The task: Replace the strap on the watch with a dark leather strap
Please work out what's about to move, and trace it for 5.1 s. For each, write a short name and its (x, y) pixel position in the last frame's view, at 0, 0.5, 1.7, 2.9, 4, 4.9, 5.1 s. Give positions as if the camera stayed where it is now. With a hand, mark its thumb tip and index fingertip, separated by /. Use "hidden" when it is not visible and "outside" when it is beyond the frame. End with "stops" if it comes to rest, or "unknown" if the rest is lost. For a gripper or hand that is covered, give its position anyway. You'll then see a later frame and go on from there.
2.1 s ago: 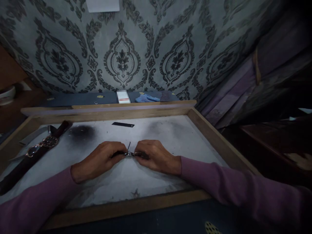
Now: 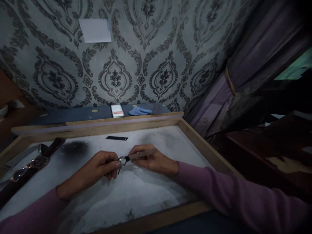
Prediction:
white-faced watch with black strap: (123, 161) (125, 163) (127, 170) (130, 170) (168, 139) (182, 143) (177, 141)
left hand: (124, 164)/(118, 173) (123, 167)/(117, 177) (121, 168)/(124, 172) (126, 170)/(124, 173) (124, 160)/(122, 151) (126, 170)/(126, 164) (127, 171)/(125, 164)

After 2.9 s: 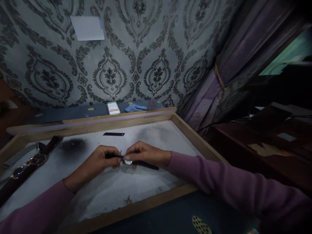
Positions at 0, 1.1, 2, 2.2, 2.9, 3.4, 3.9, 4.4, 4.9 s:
white-faced watch with black strap: (127, 161) (161, 132) (174, 136) (171, 134) stops
left hand: (123, 161)/(122, 164) (121, 152)/(120, 145) (123, 161)/(123, 157) (124, 161)/(123, 157) (117, 159)/(121, 160) (111, 147)/(113, 137) (41, 138)/(39, 140) (24, 140)/(21, 137) (36, 134)/(37, 131)
right hand: (124, 158)/(127, 163) (153, 130)/(155, 133) (169, 134)/(172, 132) (176, 129)/(175, 129) (165, 130)/(168, 129) (133, 136)/(130, 134) (121, 133)/(118, 132) stops

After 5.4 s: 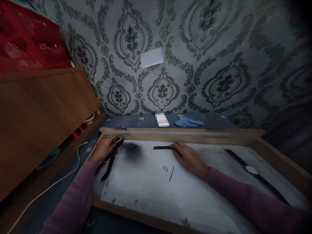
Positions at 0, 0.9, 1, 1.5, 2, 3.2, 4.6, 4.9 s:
dark-dial watch with dark brown leather strap: (108, 156) (110, 151) (111, 151) (110, 152) (105, 145) (136, 166) (137, 165) (153, 166)
rose-gold watch with brown leather strap: (114, 153) (114, 153) (114, 153) (114, 153) (114, 153) hidden (108, 161) (108, 161)
left hand: (113, 145)/(116, 145) (115, 151)/(111, 154) (118, 153)/(112, 154) (115, 150)/(110, 154) (106, 142)/(107, 144) unknown
right hand: (174, 150)/(170, 150) (174, 149)/(169, 150) (174, 150)/(170, 150) (174, 149)/(170, 150) (175, 151)/(170, 151) (177, 151)/(172, 151) (179, 153)/(178, 154) (182, 158)/(182, 159)

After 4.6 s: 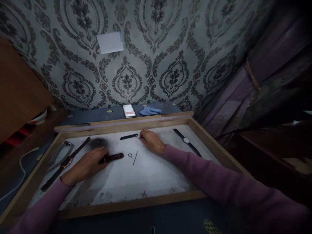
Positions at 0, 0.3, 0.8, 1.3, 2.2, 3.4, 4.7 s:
dark-dial watch with dark brown leather strap: (104, 159) (119, 155) (126, 151) (125, 151) (126, 151) (130, 147) (130, 151)
left hand: (106, 161)/(107, 161) (118, 158)/(121, 157) (132, 156)/(131, 154) (131, 154)/(130, 153) (130, 156)/(130, 152) (126, 150)/(125, 152) (130, 154)/(129, 155)
right hand: (142, 139)/(141, 140) (144, 142)/(143, 142) (146, 144)/(140, 147) (140, 149)/(138, 149) (139, 151)/(137, 150) (143, 144)/(147, 148) (143, 147)/(145, 150)

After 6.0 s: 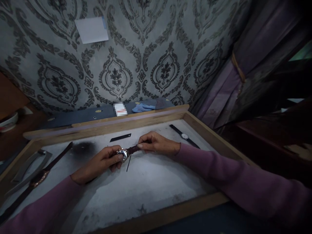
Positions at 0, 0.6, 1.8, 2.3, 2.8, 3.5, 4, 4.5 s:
thin metal pin tool: (135, 144) (135, 144) (130, 146) (130, 147) (129, 150) (130, 152) (130, 154) (131, 155)
left hand: (126, 155)/(123, 161) (126, 159)/(122, 162) (128, 160)/(126, 165) (128, 160)/(122, 164) (128, 162)/(121, 165) stops
right hand: (137, 147)/(141, 151) (137, 146)/(139, 150) (131, 146)/(127, 145) (131, 149)/(128, 148) (133, 151)/(128, 151) (135, 152)/(131, 157) (137, 155)/(132, 160) (137, 156)/(131, 161)

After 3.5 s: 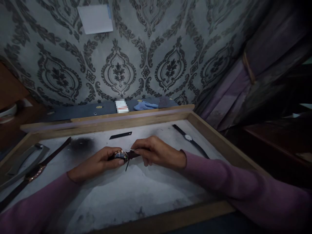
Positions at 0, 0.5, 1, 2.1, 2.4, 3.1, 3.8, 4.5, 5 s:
right hand: (135, 151)/(131, 156) (137, 154)/(132, 160) (138, 155)/(130, 160) (138, 155)/(130, 160) (139, 155)/(130, 160) (139, 155)/(131, 161) (136, 157)/(131, 163) (136, 159)/(145, 168) (136, 159)/(143, 167)

